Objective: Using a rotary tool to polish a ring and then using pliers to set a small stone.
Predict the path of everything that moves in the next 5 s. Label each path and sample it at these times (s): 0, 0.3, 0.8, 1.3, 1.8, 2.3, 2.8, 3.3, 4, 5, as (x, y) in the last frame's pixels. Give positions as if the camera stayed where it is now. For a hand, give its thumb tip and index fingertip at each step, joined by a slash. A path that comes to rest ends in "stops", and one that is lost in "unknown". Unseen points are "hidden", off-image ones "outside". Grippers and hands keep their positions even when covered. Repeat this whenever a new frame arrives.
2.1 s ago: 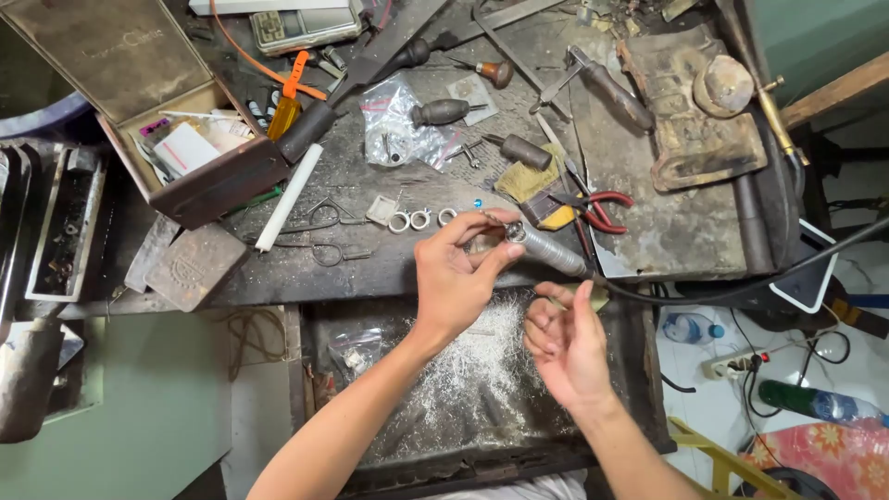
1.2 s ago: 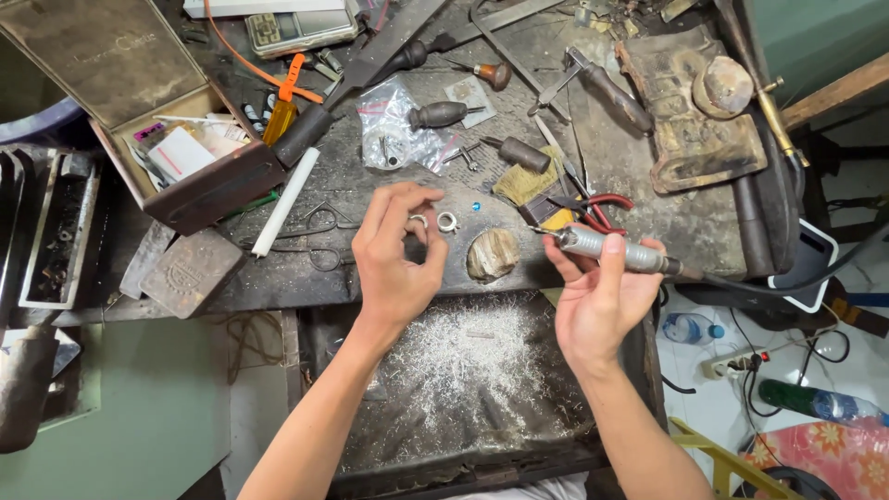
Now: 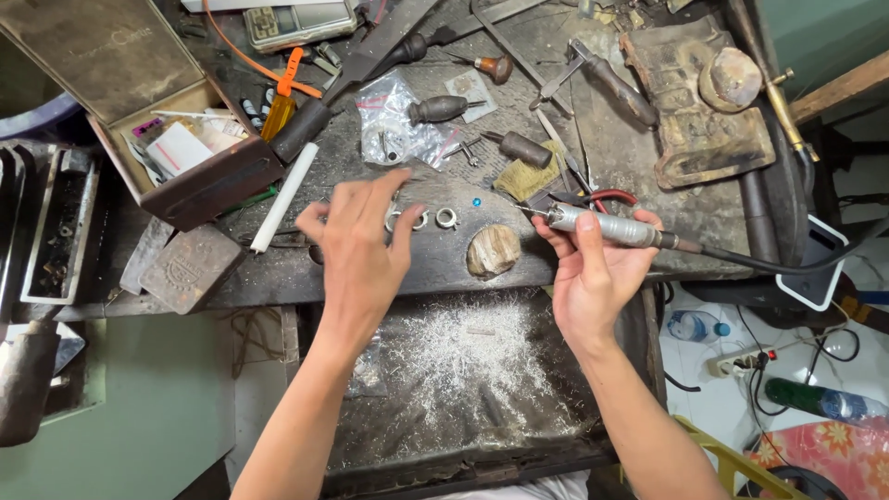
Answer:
silver rotary tool handpiece: (606, 226) (604, 228) (606, 228) (604, 228) (602, 230) (605, 228) (613, 225) (624, 222) (610, 224) (598, 220)
white wax stick: (285, 197) (285, 197) (285, 197) (303, 165) (463, 199) (475, 214) (457, 136) (444, 149) stops
silver ring with prongs: (446, 218) (446, 218) (446, 218) (446, 218) (446, 218) (446, 218) (446, 218) (446, 221) (494, 225) (497, 226)
small square gem box: hidden (375, 203) (361, 178) stops
left hand: (423, 205)/(408, 174) (384, 211)/(357, 182) (306, 211)/(290, 173) (299, 242)/(292, 188) (456, 221)/(463, 196) (466, 232)/(474, 207) (444, 154)/(452, 128) (446, 238)/(466, 216) (486, 224)/(495, 222) (492, 223)/(492, 226)
right hand: (588, 215)/(639, 211) (588, 215)/(637, 210) (597, 217)/(643, 214) (592, 218)/(635, 215) (585, 218)/(631, 215) (587, 217)/(635, 215) (604, 209)/(644, 208) (614, 202)/(657, 206) (592, 221)/(628, 217) (573, 215)/(617, 208)

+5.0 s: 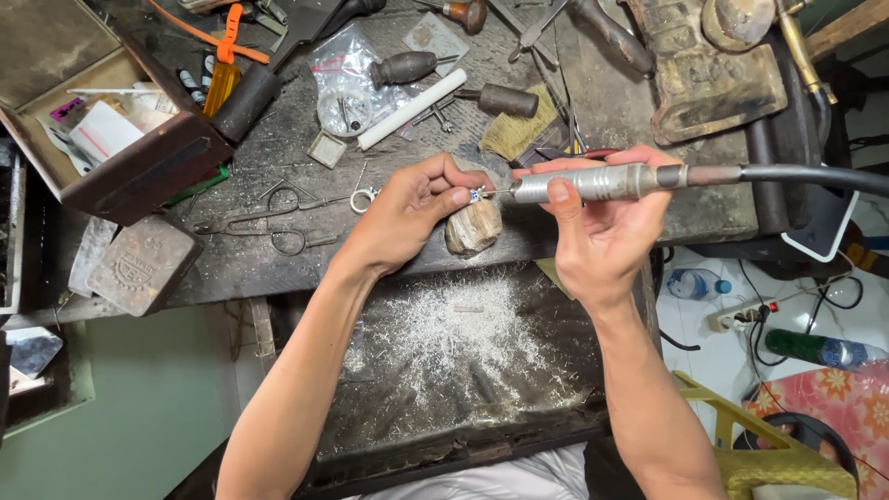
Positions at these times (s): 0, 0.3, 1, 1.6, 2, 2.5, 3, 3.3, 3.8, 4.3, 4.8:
right hand: (555, 180)/(605, 169) (564, 179)/(615, 172) (539, 188)/(595, 174) (527, 184)/(584, 162) (537, 181)/(590, 166) (545, 169)/(599, 152) (545, 168)/(590, 152) (546, 169)/(587, 153) (540, 172)/(581, 154) (530, 176)/(573, 156) (526, 179)/(568, 158)

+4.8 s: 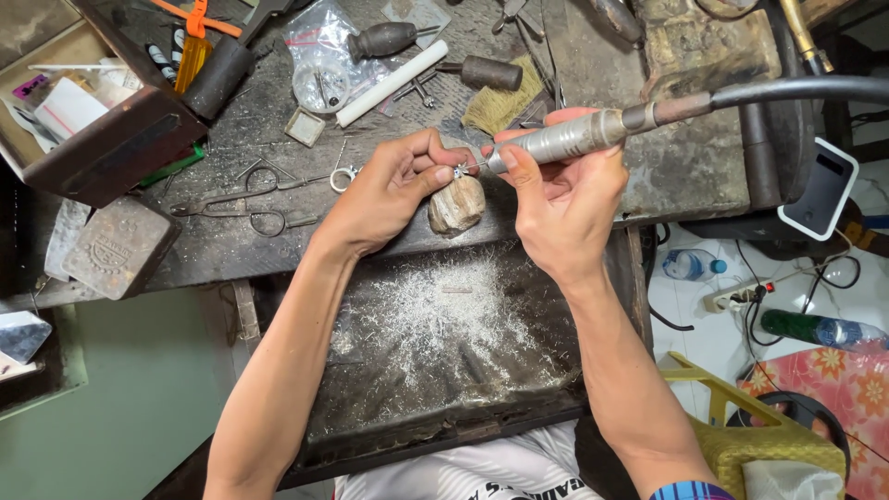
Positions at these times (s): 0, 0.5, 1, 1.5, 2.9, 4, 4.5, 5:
silver rotary tool handpiece: (556, 143) (556, 148) (565, 155) (559, 168) (544, 152) (547, 193) (516, 183) (528, 103)
left hand: (453, 169)/(447, 179) (454, 170)/(445, 179) (454, 170)/(463, 167) (449, 168)/(463, 167) (449, 170)/(443, 179) (452, 171)/(454, 173) (453, 170)/(444, 179) (449, 171)/(441, 178)
right hand: (506, 150)/(549, 128) (506, 153)/(543, 134) (511, 155)/(549, 129) (521, 169)/(542, 144) (493, 161)/(528, 139) (500, 185)/(530, 165) (470, 185)/(501, 164) (478, 122)/(509, 95)

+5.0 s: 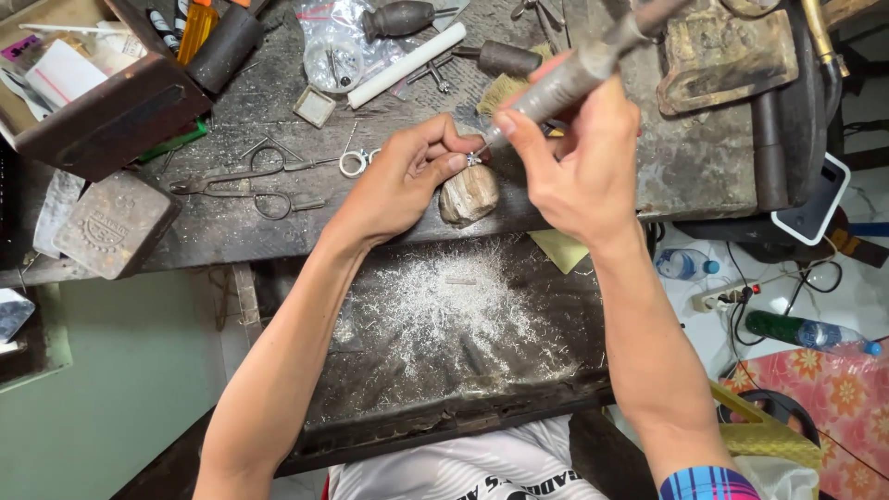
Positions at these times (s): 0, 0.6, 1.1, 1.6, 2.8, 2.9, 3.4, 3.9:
silver rotary tool handpiece: (556, 90) (583, 161) (562, 197) (539, 163) (617, 169) (611, 173) (576, 151) (565, 114)
left hand: (464, 158)/(456, 165) (464, 157)/(468, 163) (466, 159)/(467, 164) (466, 158)/(467, 163) (464, 159)/(473, 160) (466, 159)/(473, 160) (467, 159)/(474, 160) (463, 158)/(465, 164)
right hand: (501, 108)/(537, 81) (536, 156)/(565, 144) (514, 180)/(557, 171) (504, 157)/(533, 138) (564, 155)/(602, 140) (556, 156)/(597, 142) (528, 149)/(565, 125) (504, 124)/(539, 113)

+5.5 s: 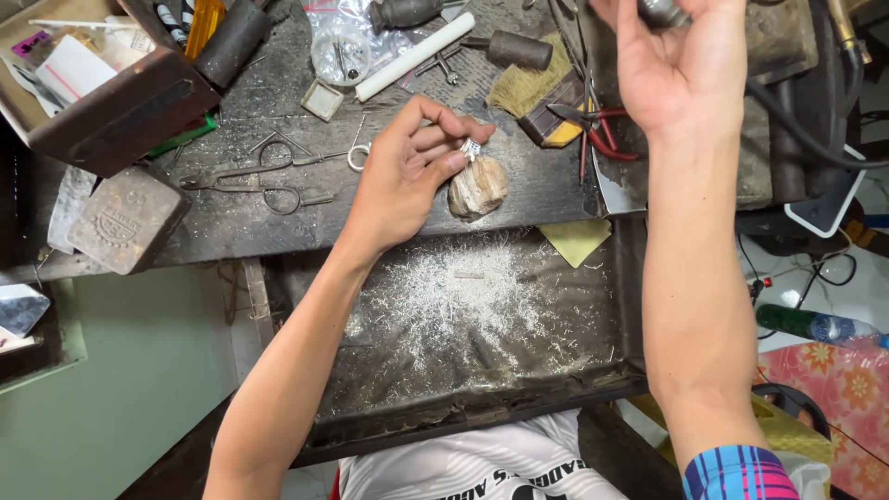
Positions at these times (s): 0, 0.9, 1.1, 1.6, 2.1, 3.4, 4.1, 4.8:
silver rotary tool handpiece: (661, 11) (601, 11) stops
silver ring with prongs: (469, 147) (460, 131) (456, 126) (454, 124) (453, 126) hidden (431, 112) (435, 95)
yellow-handled paintbrush: (545, 106) (545, 106) (545, 106) (545, 106) (542, 103) (516, 97) (512, 98) (536, 85)
tool with dark cylindrical handle: (518, 50) (518, 50) (518, 50) (518, 50) outside stops
left hand: (460, 154)/(459, 137) (459, 140)/(445, 102) (455, 135)/(444, 87) (451, 132)/(438, 99) (451, 133)/(440, 103) (466, 130)/(450, 77) (449, 117)/(431, 126) (428, 105)/(437, 83)
right hand: outside (572, 158)/(574, 140) (578, 139)/(579, 115) (527, 68)/(539, 38) (522, 151)/(551, 59) (547, 94)/(547, 46) (539, 99)/(542, 55) (547, 88)/(559, 43)

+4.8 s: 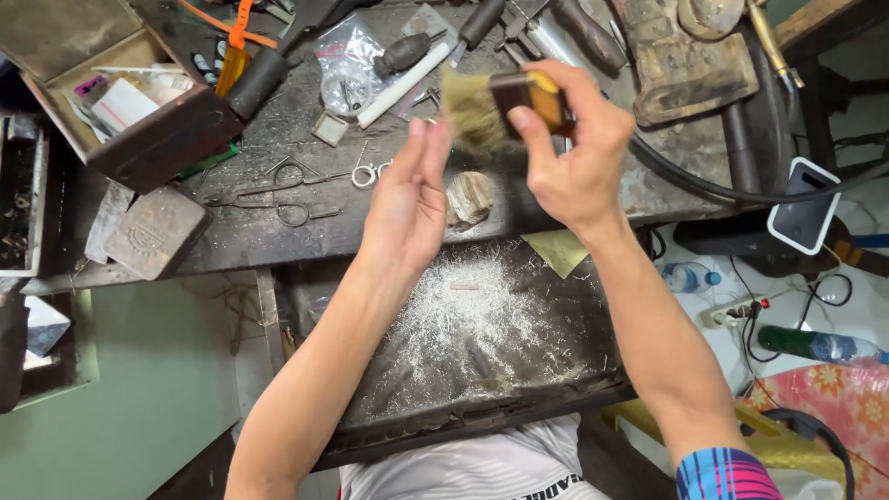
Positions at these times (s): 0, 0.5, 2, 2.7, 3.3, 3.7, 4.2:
silver ring with prongs: (429, 122) (450, 146) (468, 169) (475, 168) (484, 172) stops
yellow-handled paintbrush: (508, 106) (518, 101) (593, 31) (582, 51) stops
red-handled pliers: (556, 132) (556, 132) (556, 132) (610, 114) (523, 199) (521, 196) (523, 191)
left hand: (422, 130)/(431, 113) (471, 164)/(442, 112) (477, 177)/(475, 156) (473, 174)/(483, 150) (479, 174)/(492, 157) stops
right hand: (521, 111)/(527, 74) (534, 110)/(530, 76) (626, 56)/(644, 24) (605, 144)/(613, 87) (516, 211)/(511, 240) (511, 204)/(511, 232) (509, 196)/(517, 228)

